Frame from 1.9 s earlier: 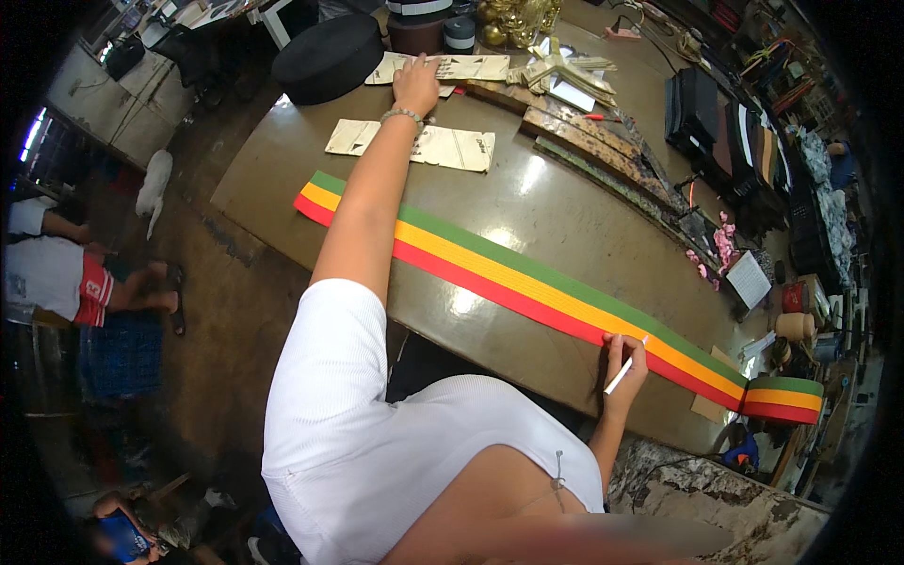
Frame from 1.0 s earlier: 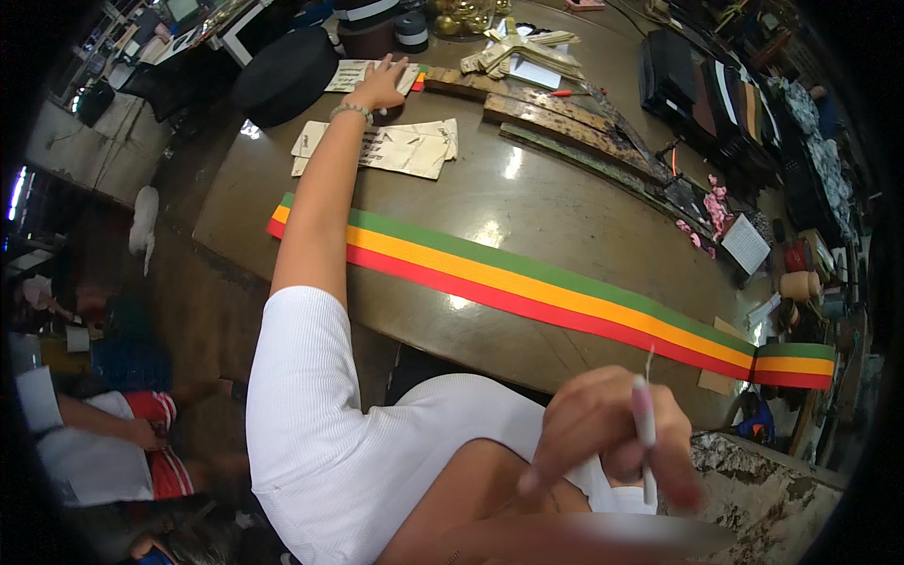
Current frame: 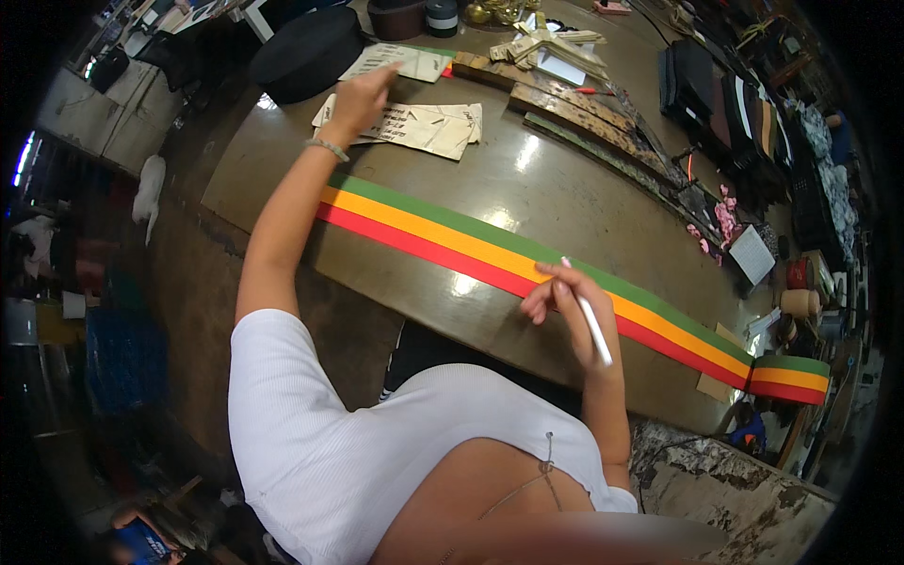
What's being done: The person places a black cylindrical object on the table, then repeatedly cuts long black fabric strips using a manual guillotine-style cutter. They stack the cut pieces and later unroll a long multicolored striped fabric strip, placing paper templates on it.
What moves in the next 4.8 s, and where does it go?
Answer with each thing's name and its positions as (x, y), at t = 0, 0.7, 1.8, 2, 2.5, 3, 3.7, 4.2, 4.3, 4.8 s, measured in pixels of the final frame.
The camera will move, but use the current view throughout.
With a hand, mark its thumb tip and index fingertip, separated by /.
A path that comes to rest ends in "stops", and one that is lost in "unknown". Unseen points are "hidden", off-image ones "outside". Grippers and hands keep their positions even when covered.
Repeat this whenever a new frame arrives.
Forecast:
cream paper template with yellow back: (395, 62) (587, 240) (404, 131) stops
cream paper template with notches: hidden (403, 68) (403, 68) (399, 69) (387, 67) (568, 217) (495, 264) (479, 252) stops
short red-yellow-green fabric strip: (446, 66) (446, 66) (446, 66) (446, 66) (446, 66) (446, 66) (446, 66) (451, 110) (448, 115) (561, 106)
left hand: (388, 82)/(402, 61) (407, 152)/(416, 97) (432, 139)/(446, 87) (449, 95)/(437, 82) (411, 83)/(413, 79) (582, 334)/(613, 313) (475, 221)/(484, 178) (481, 134)/(470, 113) (483, 128)/(472, 118) (479, 24)/(489, 13)
right hand: (556, 283)/(537, 266) (661, 286)/(655, 276) (591, 262)/(587, 251) (572, 265)/(575, 253) (567, 263)/(571, 250) (623, 294)/(621, 275) (610, 316)/(629, 300) stops

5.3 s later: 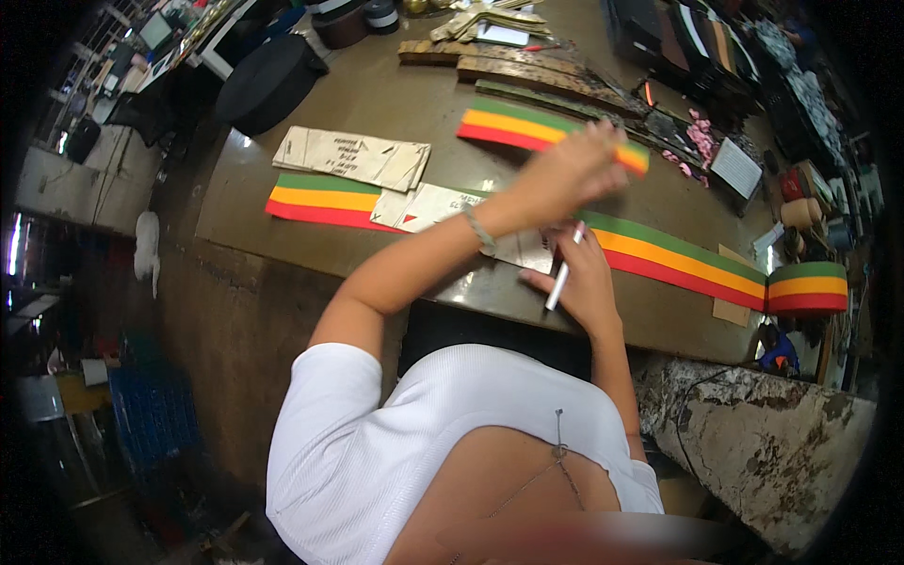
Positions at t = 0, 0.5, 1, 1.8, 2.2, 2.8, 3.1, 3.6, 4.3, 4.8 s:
cream paper template with yellow back: (350, 157) (350, 157) (350, 157) (350, 157) (350, 157) (309, 154) (318, 152) (392, 60) (636, 107) (638, 183)
cream paper template with notches: (455, 219) (563, 184) (562, 160) (566, 158) (541, 151) (464, 110) stops
short red-yellow-green fabric strip: (544, 136) (560, 171) stops
left hand: (604, 172)/(612, 139) (449, 145)/(448, 129) (491, 148)/(483, 138) (495, 167)/(491, 153) (500, 161)/(491, 135) (377, 145)/(353, 131) (372, 161)/(364, 140) (317, 57)/(301, 24) (600, 112)/(612, 86) (551, 164)/(561, 147)
right hand: (538, 269)/(555, 234) (616, 240)/(632, 204) (617, 212)/(624, 197) (630, 210)/(636, 204) (622, 205)/(626, 190) (634, 207)/(639, 190) (648, 215)/(655, 204) (652, 206)/(659, 193) (736, 210)/(707, 162) (710, 215)/(694, 200)

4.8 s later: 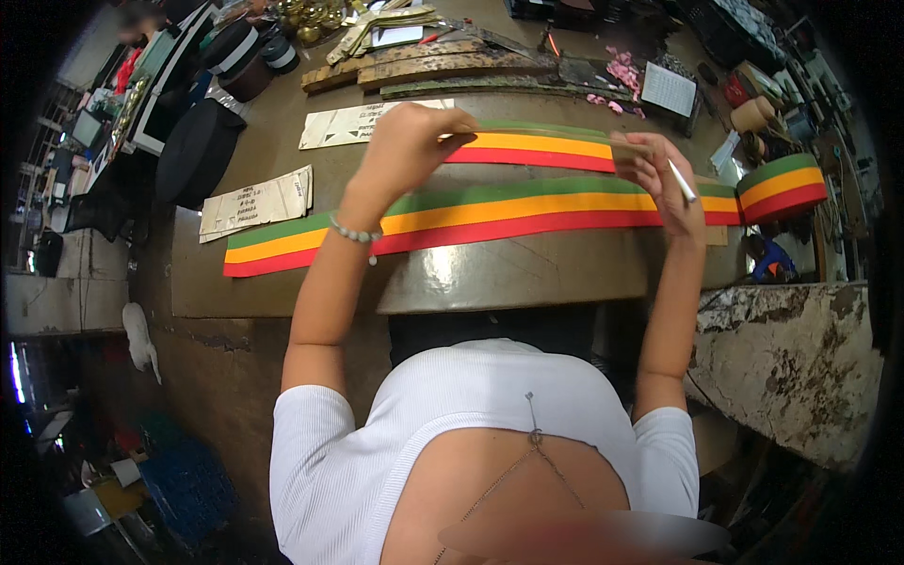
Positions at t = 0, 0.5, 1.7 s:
cream paper template with yellow back: (551, 137) (559, 146) (528, 143)
left hand: (467, 147)/(472, 127) (437, 131)/(438, 117) (444, 149)/(432, 139)
right hand: (647, 144)/(627, 135) (623, 140)/(626, 154) (597, 176)/(592, 134)

